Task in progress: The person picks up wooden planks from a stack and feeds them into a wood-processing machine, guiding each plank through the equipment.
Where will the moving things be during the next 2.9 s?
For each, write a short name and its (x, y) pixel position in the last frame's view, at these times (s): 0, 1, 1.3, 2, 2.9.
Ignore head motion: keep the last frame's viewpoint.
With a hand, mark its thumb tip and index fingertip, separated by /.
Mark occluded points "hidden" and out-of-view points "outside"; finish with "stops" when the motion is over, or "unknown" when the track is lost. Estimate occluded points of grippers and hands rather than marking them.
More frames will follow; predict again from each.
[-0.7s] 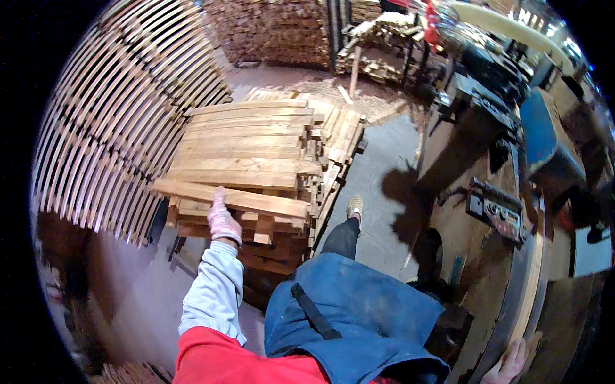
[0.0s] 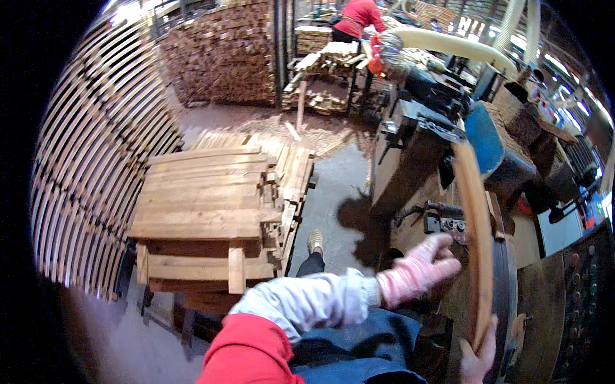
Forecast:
wooden plank: (479, 245) (524, 221) (496, 299) (506, 244) (506, 244)
wooden plank: (204, 154) (218, 160) (216, 166) (481, 236) (540, 216)
left hand: (456, 267)/(448, 240) (245, 177)/(232, 161) (223, 186)/(233, 162) (487, 176)/(478, 175) (166, 234)/(160, 243)
right hand: (466, 341)/(494, 313) (504, 301)/(519, 287) outside/(489, 373) (469, 329)/(495, 300) (510, 269)/(528, 256)

